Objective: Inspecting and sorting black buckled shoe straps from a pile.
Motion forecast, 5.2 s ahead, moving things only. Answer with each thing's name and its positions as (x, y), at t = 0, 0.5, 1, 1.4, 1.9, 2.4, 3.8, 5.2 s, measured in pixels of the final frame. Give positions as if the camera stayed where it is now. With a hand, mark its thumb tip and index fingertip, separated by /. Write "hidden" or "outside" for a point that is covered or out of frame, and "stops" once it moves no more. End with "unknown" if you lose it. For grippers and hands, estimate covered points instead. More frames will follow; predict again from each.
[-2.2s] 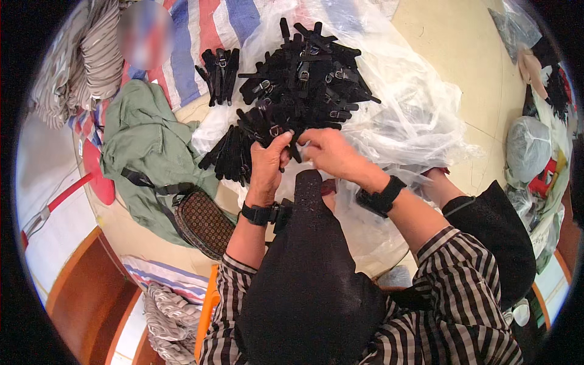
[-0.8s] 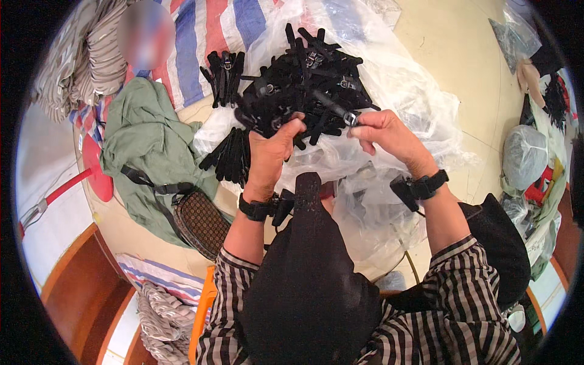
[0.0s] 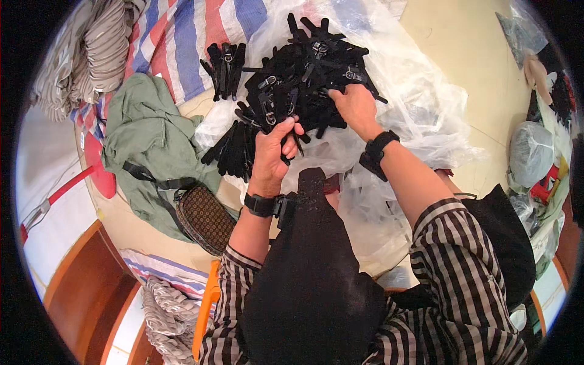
bundle of black buckled straps: (271, 114) (273, 115) (274, 117) (269, 113) (274, 108) (273, 113) (280, 104) (267, 119)
black buckled strap: hidden hidden hidden (334, 89) (323, 131) hidden hidden hidden
left hand: (290, 119)/(295, 119) (298, 122)/(304, 124) (294, 124)/(297, 128) (292, 121)/(296, 119) (298, 122)/(304, 127) (293, 124)/(297, 129) (301, 112)/(309, 110) (281, 127)/(287, 129)
right hand: (333, 93)/(345, 101) (363, 104)/(357, 107) (321, 127)/(318, 133) (334, 90)/(341, 84) (342, 122)/(341, 118) (307, 102)/(309, 99) (330, 129)/(327, 125) (331, 123)/(331, 122)

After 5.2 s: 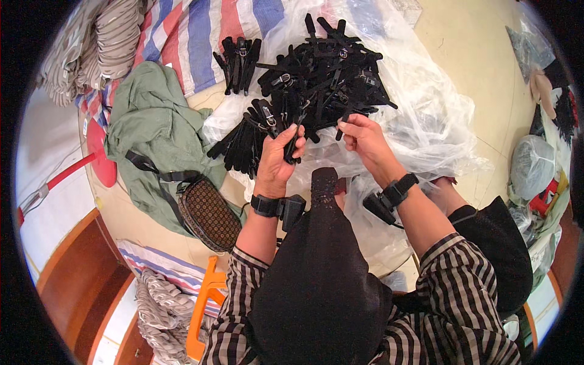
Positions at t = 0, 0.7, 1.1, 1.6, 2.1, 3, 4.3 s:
bundle of black buckled straps: (278, 116) (295, 126) (285, 122) (296, 113) (292, 123) (278, 115) (282, 99)
black buckled strap: hidden (342, 101) (369, 113) (351, 118) hidden hidden hidden
left hand: (292, 125)/(297, 127) (316, 145)/(317, 137) (302, 139)/(309, 129) (324, 133)/(320, 133) (317, 140)/(314, 135) (304, 120)/(301, 129) (307, 108)/(304, 102)
right hand: (341, 125)/(341, 124) (334, 107)/(341, 108) (355, 129)/(354, 134) (336, 140)/(337, 140) (317, 154)/(315, 145) (350, 100)/(352, 104) (325, 105)/(330, 107)

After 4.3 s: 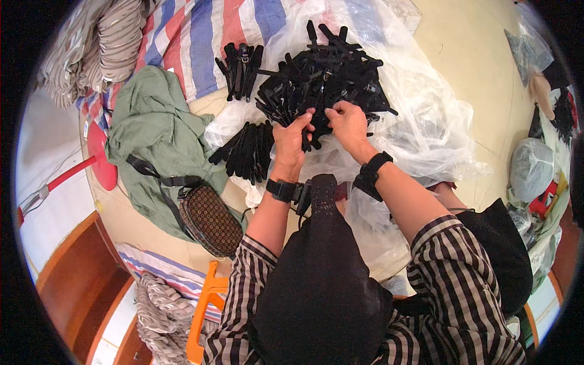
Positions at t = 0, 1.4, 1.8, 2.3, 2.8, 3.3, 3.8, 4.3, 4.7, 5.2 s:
bundle of black buckled straps: (286, 106) (304, 117) (305, 123) (288, 130) (291, 114) (303, 135) (289, 120) (287, 113) (294, 114) (304, 122)
black buckled strap: hidden hidden hidden hidden (370, 95) (325, 132) hidden hidden hidden hidden
black buckled strap: hidden hidden hidden hidden hidden (363, 85) (362, 87) (380, 113) (369, 121) (340, 132)
left hand: (310, 115)/(307, 109) (327, 136)/(326, 125) (322, 142)/(323, 135) (302, 139)/(301, 149) (315, 126)/(316, 119) (318, 158)/(319, 150) (314, 139)/(315, 137) (314, 128)/(316, 129) (322, 131)/(324, 122) (327, 146)/(336, 142)
right hand: (327, 111)/(332, 114) (336, 137)/(344, 140) (326, 152)/(334, 148) (353, 112)/(353, 120) (360, 102)/(365, 109) (323, 148)/(323, 147) (367, 97)/(370, 91) (392, 115)/(388, 113) (382, 111)/(379, 116) (350, 115)/(353, 120)

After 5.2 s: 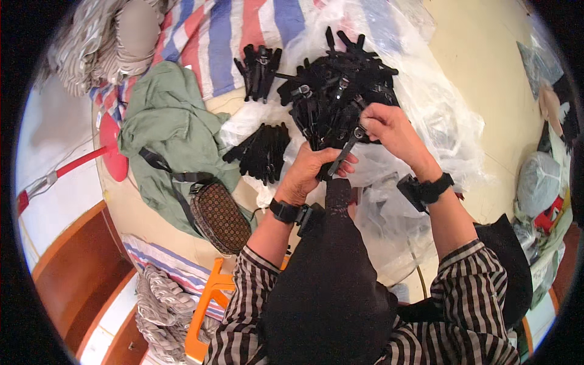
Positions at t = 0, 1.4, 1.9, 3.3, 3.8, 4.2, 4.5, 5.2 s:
bundle of black buckled straps: (319, 126) (311, 118) (312, 119) (321, 117) (326, 120) (321, 117) (322, 113) (316, 113)
black buckled strap: hidden hidden hidden (401, 110) (344, 131) hidden hidden hidden
black buckled strap: hidden hidden hidden hidden hidden hidden (391, 101) (411, 126)
left hand: (340, 151)/(349, 147) (327, 135)/(329, 133) (327, 136)/(325, 144) (343, 139)/(346, 135) (339, 144)/(339, 127) (334, 140)/(336, 131) (336, 134)/(337, 133) (331, 129)/(336, 125)
right hand: (364, 122)/(367, 126) (387, 123)/(390, 119) (391, 129)/(392, 127) (403, 108)/(395, 110) (346, 137)/(347, 134) (369, 118)/(366, 119) (390, 105)/(394, 100) (407, 132)/(402, 135)

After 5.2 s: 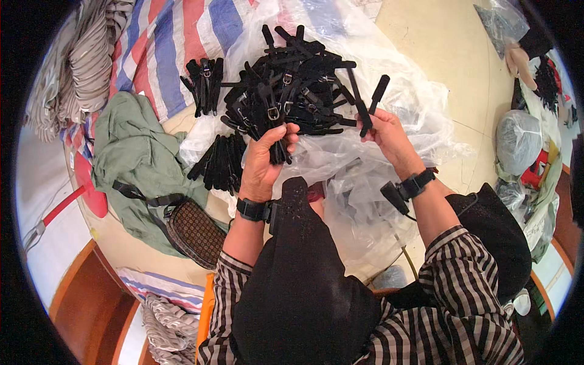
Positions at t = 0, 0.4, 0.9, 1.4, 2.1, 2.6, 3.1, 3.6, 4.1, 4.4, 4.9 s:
bundle of black buckled straps: (260, 116) (284, 121) (274, 112) (314, 93) (387, 85) (397, 96) stops
black buckled strap: (367, 108) (344, 140) (349, 107) (327, 95) hidden hidden hidden hidden hidden hidden hidden
left hand: (281, 128)/(287, 123) (303, 141)/(296, 121) (294, 127)/(297, 131) (331, 115)/(332, 109) (384, 109)/(373, 96) (380, 114)/(378, 101) (354, 111)/(358, 105) (266, 142)/(256, 131) (295, 114)/(291, 107) (293, 122)/(291, 114) (242, 93)/(231, 80)
right hand: (364, 115)/(359, 119) (351, 143)/(347, 150) (349, 107)/(333, 110) (336, 117)/(337, 116) (357, 134)/(357, 136) (374, 145)/(376, 146) (366, 119)/(363, 116) (345, 113)/(351, 95) (329, 98)/(336, 80) (334, 105)/(340, 87) (343, 129)/(349, 114)

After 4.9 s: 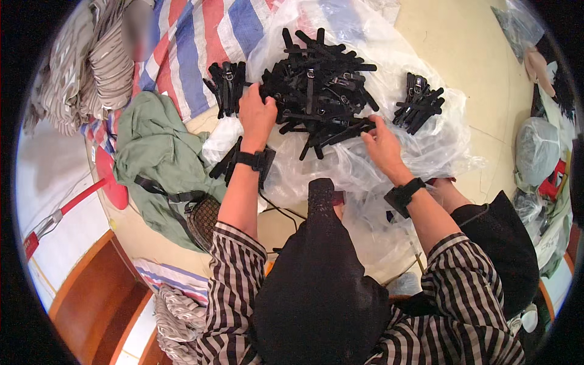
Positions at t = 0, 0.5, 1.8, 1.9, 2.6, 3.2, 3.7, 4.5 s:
small bunch of black buckled straps: hidden hidden (324, 147) (321, 147) (307, 121) (321, 138) (301, 118) (279, 111)
left hand: (266, 96)/(255, 83) (303, 108)/(295, 99) (330, 147)/(333, 149) (326, 148)/(329, 152) (313, 132)/(319, 127) (329, 147)/(333, 145) (311, 130)/(312, 128) (299, 113)/(300, 110)
right hand: (365, 134)/(371, 119) (348, 125)/(355, 109) (340, 152)/(338, 138) (341, 150)/(338, 137) (354, 135)/(354, 127) (340, 150)/(332, 140) (354, 97)/(355, 78) (336, 106)/(336, 94)

